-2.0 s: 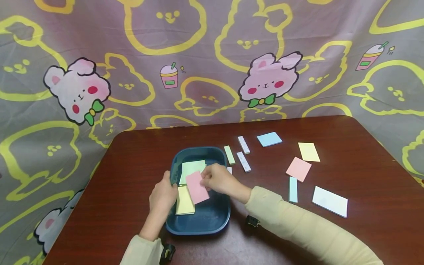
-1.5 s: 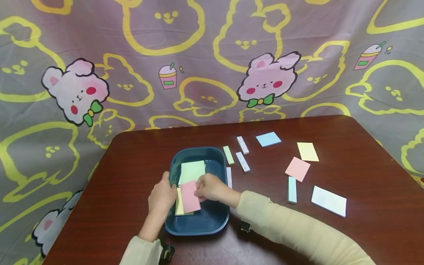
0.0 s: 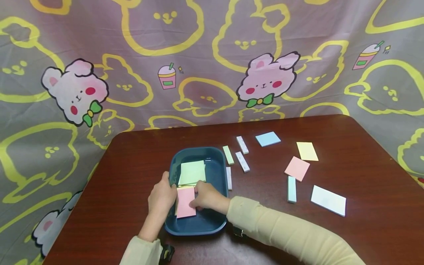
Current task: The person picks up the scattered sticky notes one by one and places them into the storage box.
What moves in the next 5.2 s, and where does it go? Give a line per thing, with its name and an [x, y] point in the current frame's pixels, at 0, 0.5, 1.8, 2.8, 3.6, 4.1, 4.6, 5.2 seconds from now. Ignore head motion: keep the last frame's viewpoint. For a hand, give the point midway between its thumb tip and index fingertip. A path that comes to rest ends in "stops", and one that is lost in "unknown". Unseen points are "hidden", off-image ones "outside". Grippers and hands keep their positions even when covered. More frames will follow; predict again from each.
right hand: [191, 202] [190, 203] [213, 172] [320, 182] [342, 200] [340, 203] stops

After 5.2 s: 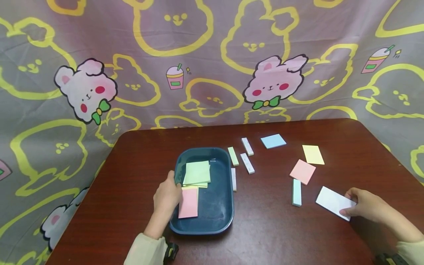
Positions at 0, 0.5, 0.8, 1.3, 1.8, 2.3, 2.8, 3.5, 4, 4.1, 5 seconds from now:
white sticky note pad: [335, 203] [335, 202] [335, 203] [330, 189] [302, 176] [265, 175] [232, 180] [209, 193] [197, 200] [196, 202] [189, 209]
right hand: [343, 207] [338, 202] [338, 198] [333, 186] [307, 176] [267, 171] [234, 174] [213, 189] [201, 196] [198, 197] [191, 207]

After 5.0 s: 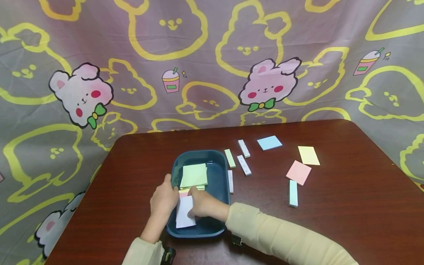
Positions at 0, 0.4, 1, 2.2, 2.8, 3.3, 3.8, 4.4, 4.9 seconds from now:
right hand: [188, 209] [187, 209] [185, 210] [184, 207] [183, 210] [185, 208] [184, 207] [195, 183] [234, 160]

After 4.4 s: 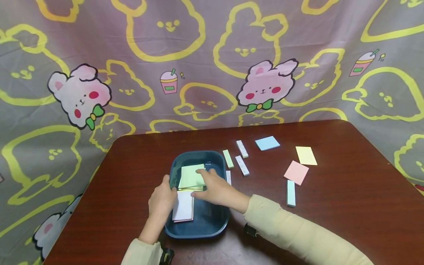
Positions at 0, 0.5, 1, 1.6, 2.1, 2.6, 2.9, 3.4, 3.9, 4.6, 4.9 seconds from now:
pink sticky note pad: [296, 172] [296, 172] [296, 172] [296, 172] [295, 173] [295, 173] [295, 173] [296, 172] [295, 172] [295, 168] [290, 161]
right hand: [194, 183] [232, 161] [278, 156] [297, 169] [297, 172] [298, 172] [299, 171] [299, 170] [298, 168] [297, 159] [294, 150]

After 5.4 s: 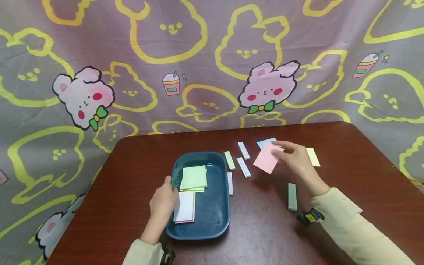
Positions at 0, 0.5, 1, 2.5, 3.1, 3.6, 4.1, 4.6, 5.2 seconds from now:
pink sticky note pad: [268, 158] [240, 162] [213, 178] [185, 206] stops
right hand: [273, 147] [243, 153] [214, 167] [188, 200] stops

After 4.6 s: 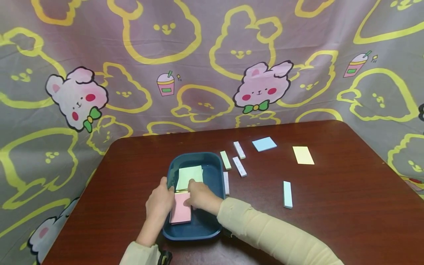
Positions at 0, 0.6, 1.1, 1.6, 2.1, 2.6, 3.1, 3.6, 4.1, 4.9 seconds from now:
right hand: [185, 200] [184, 201] [183, 202] [183, 202] [191, 180] [229, 146] [274, 143] [295, 153] [299, 157] [305, 158]

